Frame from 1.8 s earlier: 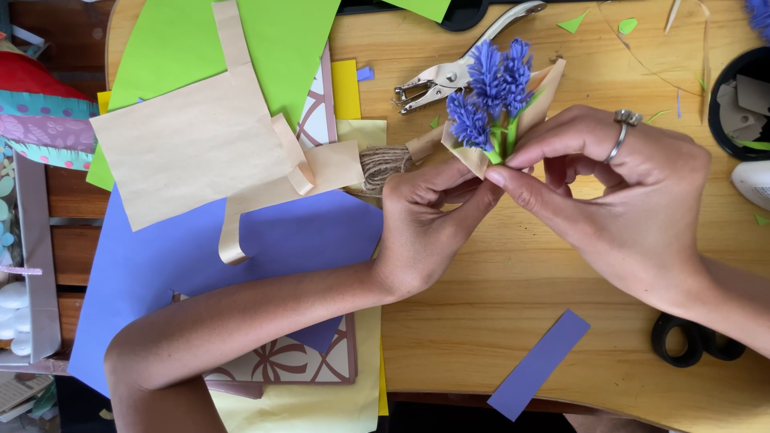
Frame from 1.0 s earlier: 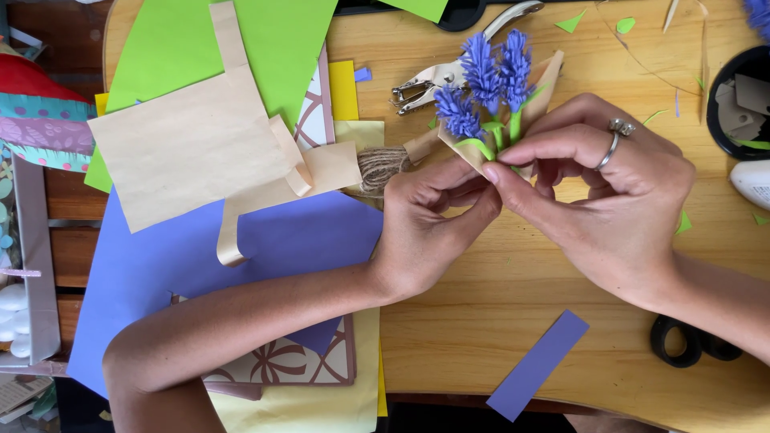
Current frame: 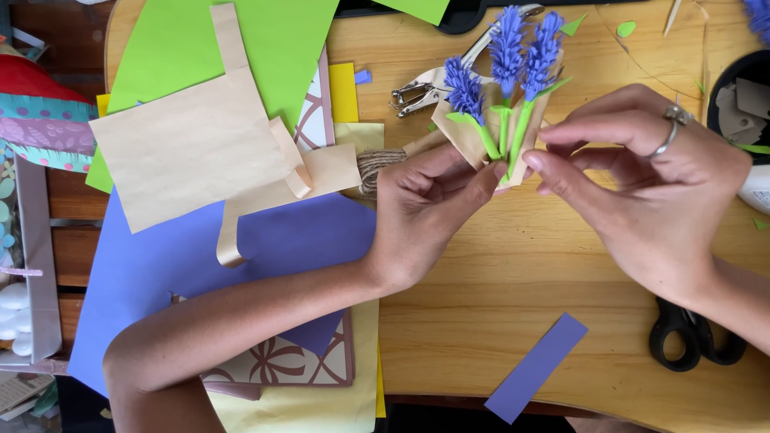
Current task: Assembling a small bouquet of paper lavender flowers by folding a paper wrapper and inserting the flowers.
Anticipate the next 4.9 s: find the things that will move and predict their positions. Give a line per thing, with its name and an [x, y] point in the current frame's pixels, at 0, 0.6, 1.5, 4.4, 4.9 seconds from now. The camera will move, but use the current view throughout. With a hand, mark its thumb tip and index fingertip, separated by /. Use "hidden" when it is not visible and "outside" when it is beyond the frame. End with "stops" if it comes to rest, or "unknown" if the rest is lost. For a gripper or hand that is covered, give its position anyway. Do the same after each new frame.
paper lavender bouquet in beige wrapper: [502, 106] [508, 109] [493, 105] [495, 126] [495, 133]
single paper lavender sprig: hidden hidden hidden [595, 159] [549, 118]
left hand: [503, 175]/[515, 150] [510, 182]/[522, 151] [497, 165]/[507, 148] [503, 188]/[514, 168] [507, 197]/[519, 159]
right hand: [529, 158]/[546, 135] [523, 155]/[532, 139] [520, 172]/[527, 151] [559, 208]/[551, 201] [528, 176]/[519, 172]

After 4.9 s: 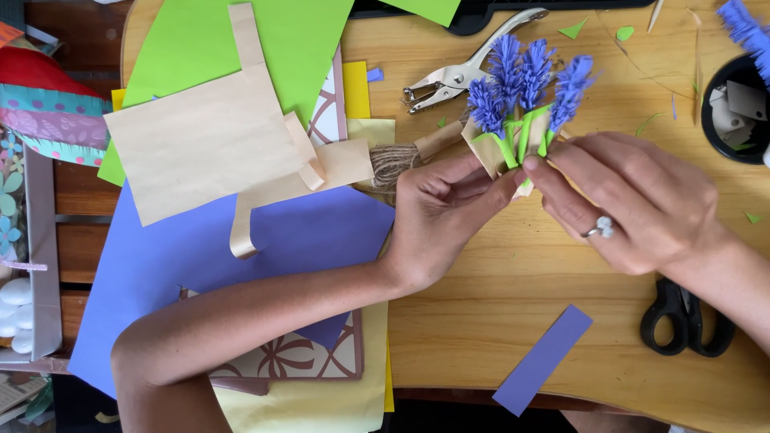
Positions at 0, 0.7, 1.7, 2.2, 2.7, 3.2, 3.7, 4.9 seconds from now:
paper lavender bouquet in beige wrapper: [510, 123] [523, 124] [523, 121] [520, 120] [522, 117] [527, 116] [515, 112] [524, 120]
single paper lavender sprig: [562, 108] [574, 105] [554, 110] [547, 118] [544, 109] [536, 116] [520, 117] [532, 128]
right hand: [542, 164]/[533, 160] [545, 164]/[605, 29] [548, 115]/[584, 99] [540, 137]/[571, 113] [538, 120]/[570, 104] [634, 118]/[621, 106] [534, 168]/[544, 157] [512, 191]/[541, 169]

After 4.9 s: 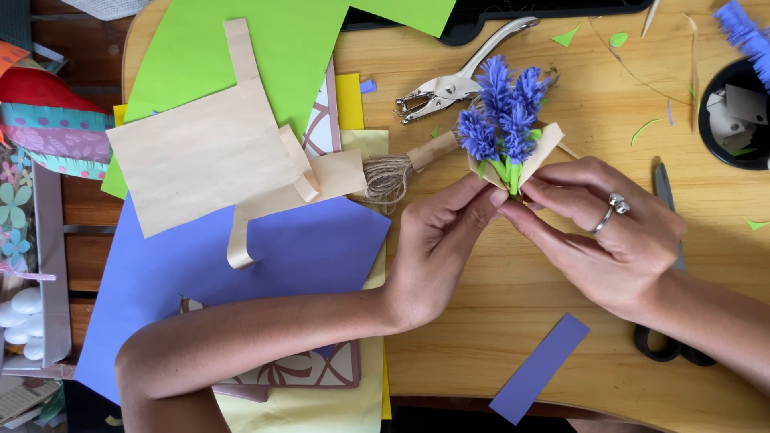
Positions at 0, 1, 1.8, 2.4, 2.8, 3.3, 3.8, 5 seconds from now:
paper lavender bouquet in beige wrapper: [508, 135] [536, 120] [490, 129] [503, 116] [518, 120] [545, 150] [540, 147] [535, 141]
left hand: [502, 197]/[529, 169] [517, 191]/[525, 167] [526, 190]/[530, 213] [518, 183]/[535, 175] [519, 183]/[531, 174] [532, 206]/[538, 210] [530, 210]/[545, 199] [538, 208]/[523, 222]
right hand: [499, 204]/[526, 183] [545, 188]/[551, 167] [520, 192]/[536, 181] [519, 203]/[526, 180] [535, 196]/[534, 157] [530, 198]/[529, 184] [534, 202]/[533, 169] [541, 176]/[583, 148]

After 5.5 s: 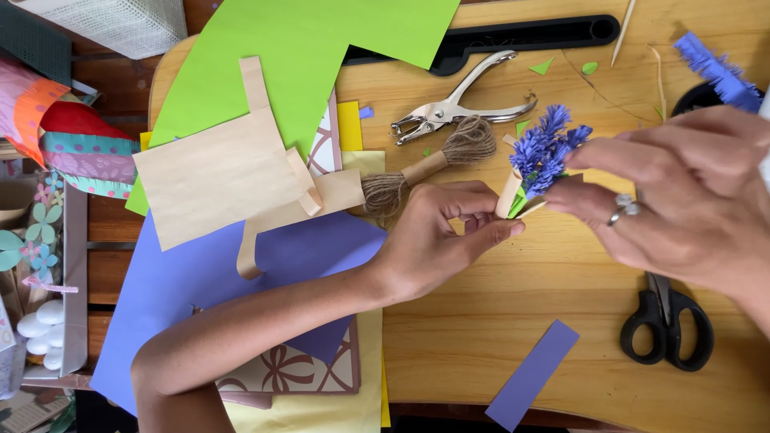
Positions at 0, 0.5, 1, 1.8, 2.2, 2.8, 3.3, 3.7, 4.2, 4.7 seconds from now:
paper lavender bouquet in beige wrapper: [537, 168] [531, 177] [522, 166] [532, 176] [542, 184] [557, 209] [548, 214] [531, 182] [519, 180] [536, 185]
left hand: [520, 226]/[510, 238] [522, 228]/[530, 219] [522, 232]/[530, 221] [526, 238]/[514, 247] [528, 247]/[519, 251] [533, 278]/[529, 273] [532, 274]/[526, 275] [526, 248]/[509, 253] [520, 236]/[507, 247] [527, 246]/[526, 246]
right hand: [547, 193]/[580, 162] [529, 225]/[529, 186] [537, 241]/[532, 174] [554, 169]/[542, 141] [520, 191]/[528, 162] [567, 190]/[548, 175] [555, 193]/[531, 197] [545, 199]/[518, 154] [525, 178]/[556, 170] [538, 168]/[533, 138]

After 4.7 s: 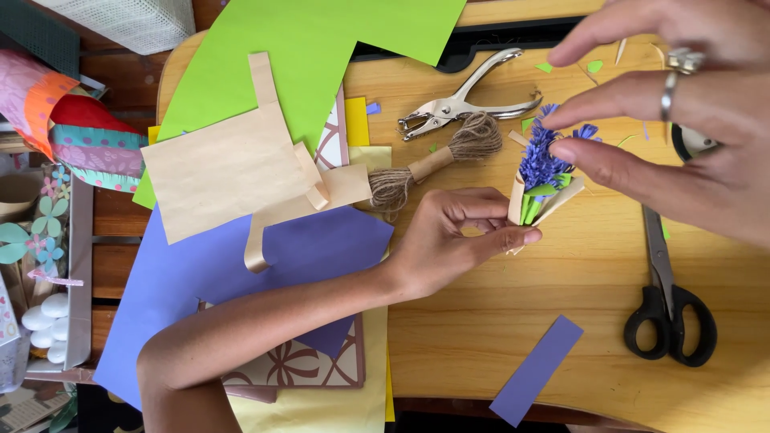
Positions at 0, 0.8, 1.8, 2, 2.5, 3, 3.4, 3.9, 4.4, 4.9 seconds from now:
paper lavender bouquet in beige wrapper: [544, 178] [540, 175] [533, 166] [532, 163] [536, 167] [520, 154] [528, 168] [516, 158] [525, 153] [518, 162]
left hand: [535, 238]/[533, 238] [532, 236]/[532, 233] [529, 228]/[531, 225] [527, 223]/[528, 222] [526, 230]/[536, 216] [514, 209]/[528, 196] [511, 212]/[528, 194] [506, 195]/[521, 199] [511, 208]/[525, 199] [513, 223]/[523, 200]
right hand: [548, 158]/[543, 129] [545, 184]/[536, 141] [586, 190]/[538, 183] [581, 212]/[548, 180] [639, 136]/[621, 96] [541, 209]/[535, 190] [537, 212]/[533, 197] [517, 201]/[521, 189] [525, 215]/[529, 201] [534, 222]/[526, 208]

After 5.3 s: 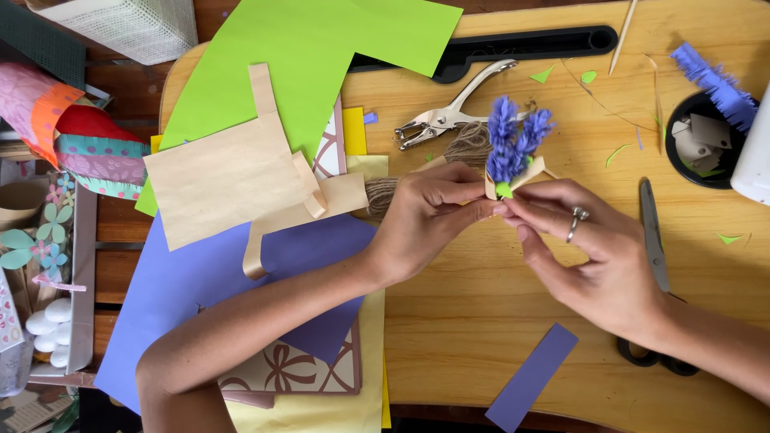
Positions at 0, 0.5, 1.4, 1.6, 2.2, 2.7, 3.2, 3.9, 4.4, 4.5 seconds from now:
paper lavender bouquet in beige wrapper: [510, 159] [528, 172] [537, 174] [533, 174] [534, 182] [522, 173] [493, 143] [499, 148] [516, 169] [519, 172]
left hand: [499, 207]/[512, 192] [511, 224]/[520, 214] [511, 225]/[523, 215] [511, 224]/[521, 215] [513, 228]/[520, 222] [509, 223]/[524, 209] [505, 199]/[501, 215] [507, 203]/[504, 214] [509, 220]/[518, 206] [510, 220]/[518, 212]
right hand: [524, 229]/[510, 201] [521, 223]/[514, 204] [517, 226]/[517, 202] [514, 229]/[514, 203] [515, 229]/[518, 207] [512, 233]/[515, 201] [529, 225]/[522, 183] [533, 208]/[527, 195] [541, 201]/[538, 186] [549, 194]/[543, 179]

